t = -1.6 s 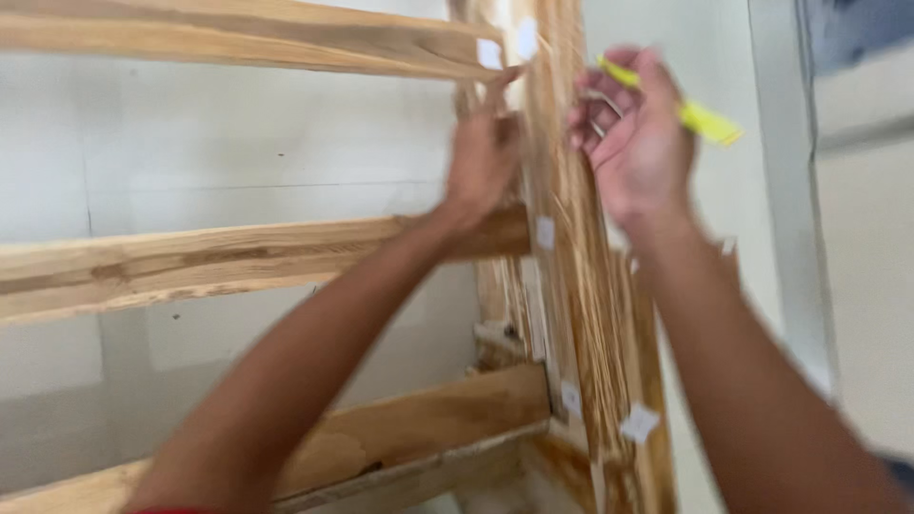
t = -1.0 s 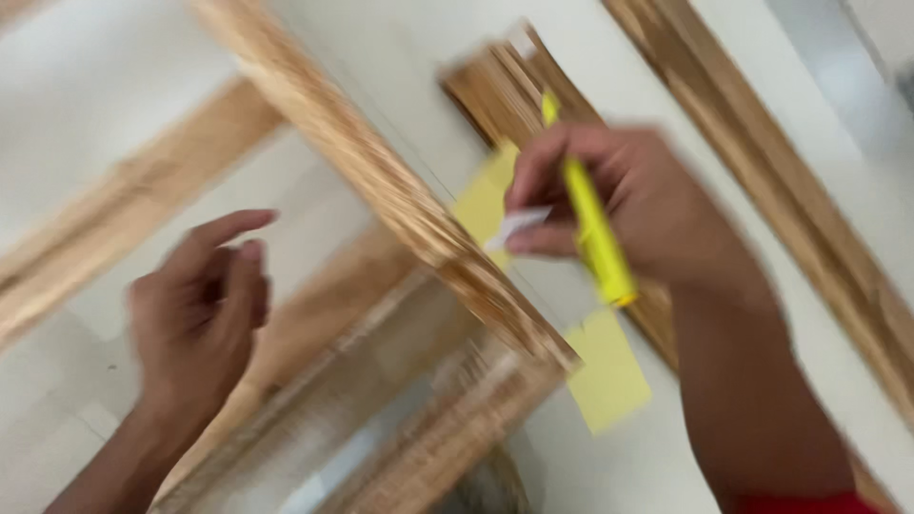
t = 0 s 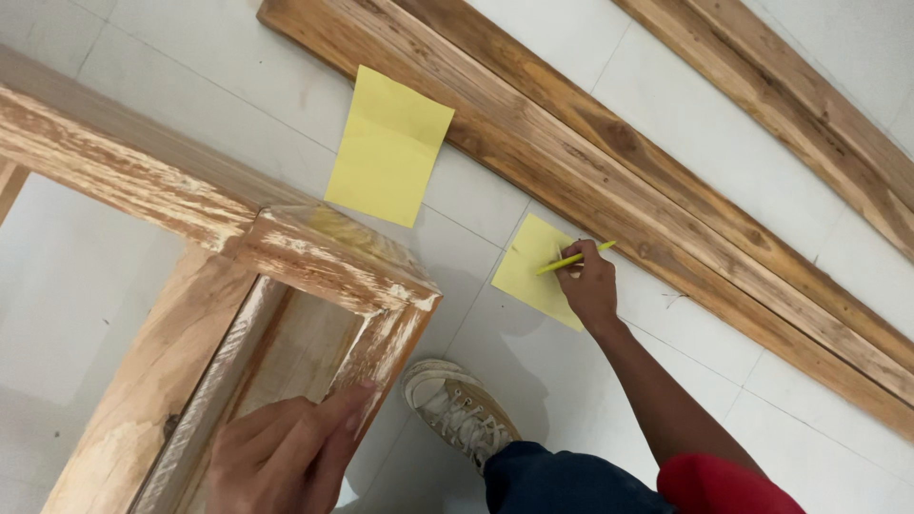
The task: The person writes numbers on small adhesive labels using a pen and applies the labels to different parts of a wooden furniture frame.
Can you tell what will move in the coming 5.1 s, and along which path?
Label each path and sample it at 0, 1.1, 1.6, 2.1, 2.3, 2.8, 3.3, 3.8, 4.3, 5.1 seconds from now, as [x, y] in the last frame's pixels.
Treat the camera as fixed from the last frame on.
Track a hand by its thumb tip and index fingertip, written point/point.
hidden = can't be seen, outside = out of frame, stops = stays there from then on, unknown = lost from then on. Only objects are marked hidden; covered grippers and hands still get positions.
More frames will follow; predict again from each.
yellow pen: [574, 258] [544, 247] [443, 110] [398, 379] [380, 418] [409, 266] [412, 364] [351, 462] [371, 473] [367, 473]
sheet of white labels with yellow backing: [388, 146] [388, 146] [379, 148] outside [42, 422] outside outside outside outside outside
empty yellow backing sheet: [543, 271] [559, 273] [552, 333] stops
white label numbered 4: hidden hidden hidden hidden hidden hidden [289, 412] [317, 449] [325, 458] [298, 476]
left hand: [358, 401]/[367, 388] [354, 387]/[366, 379] [366, 411]/[362, 386] outside/[61, 227] [63, 389]/[110, 329] outside/[209, 439] [281, 464]/[269, 417] outside/[288, 438] outside/[316, 457] outside/[297, 431]
right hand: [559, 269]/[566, 256] [532, 229]/[547, 250] [427, 119]/[433, 103] [315, 386]/[357, 369] [345, 466]/[369, 424] [384, 313]/[398, 271] [355, 381]/[369, 322] [295, 488]/[292, 484] [306, 500]/[312, 493] [301, 500]/[311, 490]

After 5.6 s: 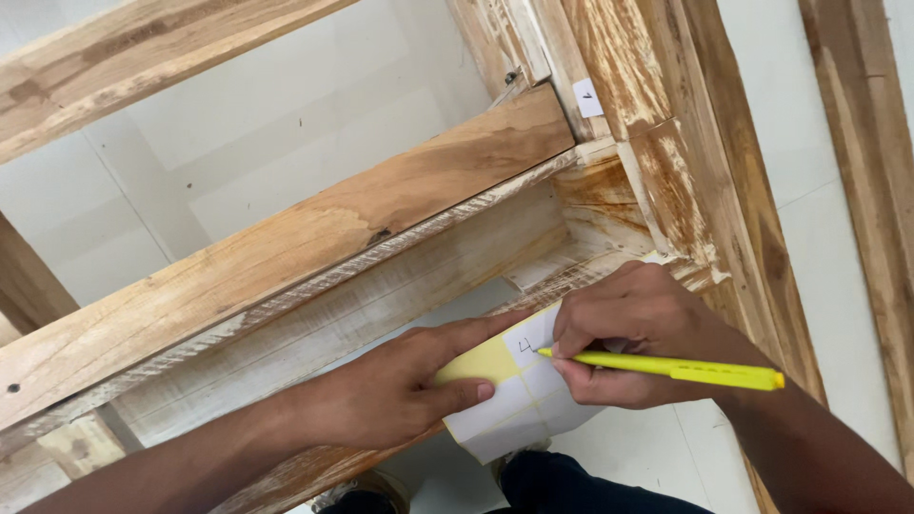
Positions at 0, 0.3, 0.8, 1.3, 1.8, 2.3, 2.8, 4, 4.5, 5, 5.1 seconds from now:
yellow pen: [663, 367] [696, 359] [702, 361] [699, 363] [710, 369] [782, 300] [689, 320] [634, 339] [769, 233] [656, 275] [608, 315]
sheet of white labels with yellow backing: [521, 378] [528, 369] [530, 364] [531, 363] [534, 365] [502, 374] [481, 384] [461, 286] [466, 275] [383, 245] [353, 233]
white label numbered 4: [526, 344] [525, 345] [525, 344] [525, 343] [527, 345] [470, 353] [443, 351] hidden [594, 146] [549, 136] [524, 160]
white label numbered 5: hidden [564, 324] [567, 323] [564, 320] [567, 322] [513, 336] [486, 333] hidden [634, 141] [567, 175] [529, 209]
left hand: [494, 385]/[530, 306] [492, 385]/[534, 303] [496, 383]/[541, 305] [499, 382]/[544, 308] [497, 383]/[541, 309] [432, 390]/[469, 312] [424, 375]/[454, 327] [471, 306]/[496, 268] [366, 257]/[378, 204] [327, 223]/[323, 170] [387, 251]/[383, 223]
right hand: [555, 362]/[572, 360] [574, 339]/[587, 335] [575, 328]/[596, 332] [576, 333]/[596, 333] [585, 342]/[609, 344] [661, 316]/[670, 289] [596, 299]/[591, 281] [527, 293]/[543, 295] [652, 154]/[697, 156] [589, 254]/[597, 247] [548, 278]/[563, 264]

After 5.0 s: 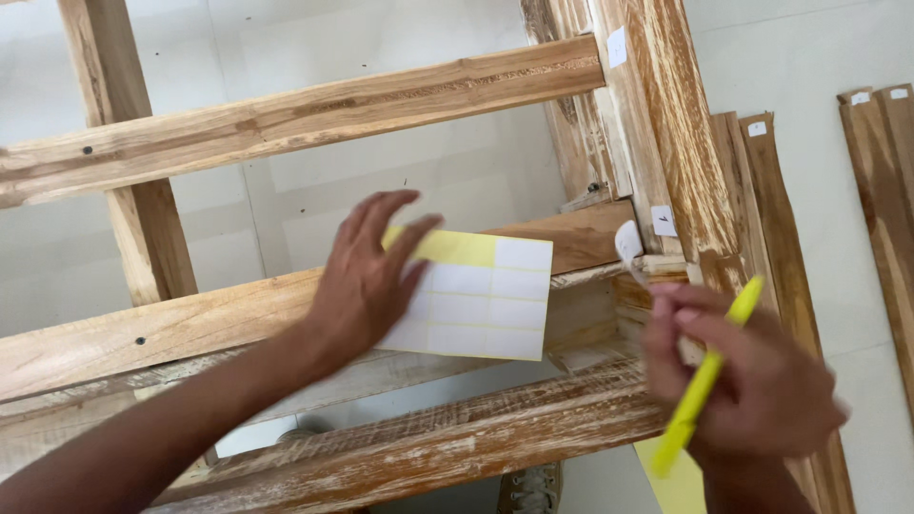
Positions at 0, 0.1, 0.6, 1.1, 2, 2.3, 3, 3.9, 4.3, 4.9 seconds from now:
yellow pen: [707, 377] [661, 401] [556, 426] [631, 364] [634, 351] [639, 319] [679, 315] [698, 301] [688, 277] [681, 291]
sheet of white labels with yellow backing: [464, 296] [450, 283] stops
white label numbered 4: [628, 240] [607, 254] [509, 334] [506, 332] [527, 341] [523, 292] [543, 287] [551, 267] [516, 215] [518, 187]
white label numbered 5: [638, 274] [603, 294] [541, 308] [542, 332] [563, 331] [569, 297] [602, 289] [616, 274] [595, 252] [587, 259]
left hand: [426, 266]/[439, 225] [483, 300]/[485, 277] [504, 308]/[514, 302] [515, 319]/[531, 313] [525, 309]/[533, 322] [528, 298]/[529, 300] [567, 292]/[564, 282] [569, 293]/[572, 251] [546, 270]/[530, 200] [557, 259]/[524, 168]
right hand: [648, 344]/[655, 340] [610, 356]/[626, 347] [515, 392]/[530, 393] [540, 334]/[580, 321] [550, 330]/[594, 309] [552, 306]/[599, 273] [578, 297]/[652, 267] [593, 292]/[683, 256] [592, 290]/[653, 224] [600, 302]/[662, 241]

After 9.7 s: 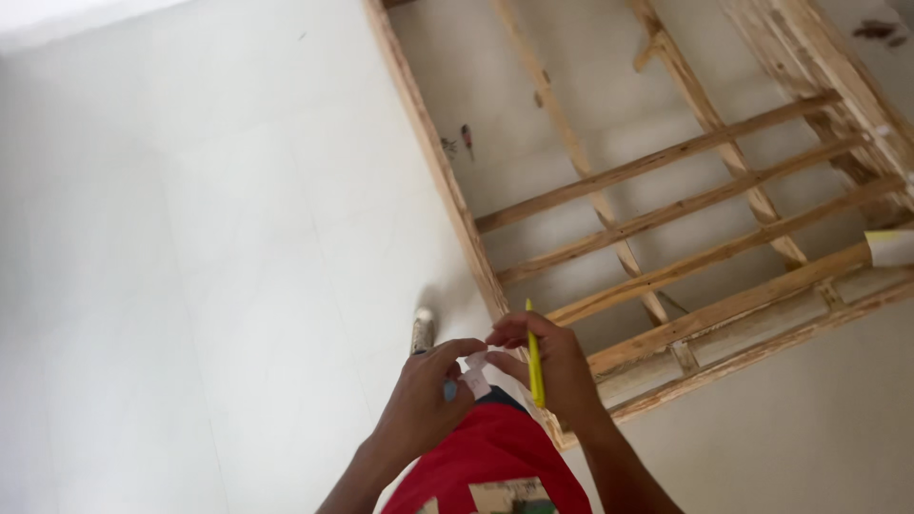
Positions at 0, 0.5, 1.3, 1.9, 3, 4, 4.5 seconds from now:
yellow pen: [534, 356] [497, 105] outside outside outside [855, 108] [854, 107]
white label numbered 4: [477, 363] [460, 90] outside outside outside [887, 55] [850, 101]
white label numbered 5: [477, 384] [453, 114] outside outside outside [842, 68] hidden
left hand: [467, 377]/[487, 344] [438, 113]/[474, 95] outside outside outside [846, 72]/[849, 73] [820, 89]/[835, 91]
right hand: [488, 355]/[492, 329] [465, 88]/[482, 82] outside outside outside [852, 101]/[859, 106] [850, 100]/[855, 105]

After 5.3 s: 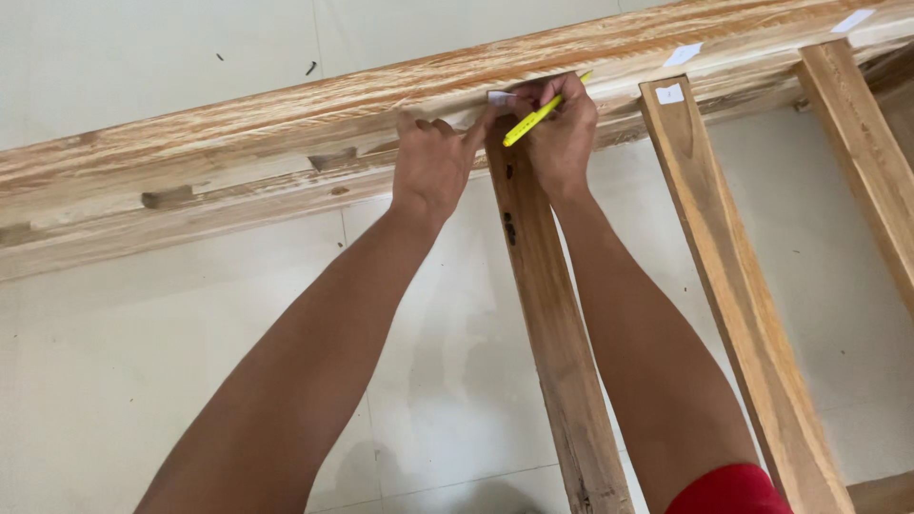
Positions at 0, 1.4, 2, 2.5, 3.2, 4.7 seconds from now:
yellow pen: [543, 111] [566, 107] [561, 111] [557, 109] [404, 226] [339, 169]
white label numbered 5: hidden hidden hidden hidden [344, 231] [299, 143]
left hand: [438, 164]/[492, 105] [421, 157]/[492, 96] [422, 150]/[489, 113] [421, 151]/[477, 118] [329, 240]/[283, 173] [301, 149]/[282, 159]
right hand: [511, 100]/[543, 103] [528, 91]/[563, 102] [509, 111]/[565, 108] [510, 112]/[560, 105] [363, 228]/[395, 219] [312, 139]/[330, 161]

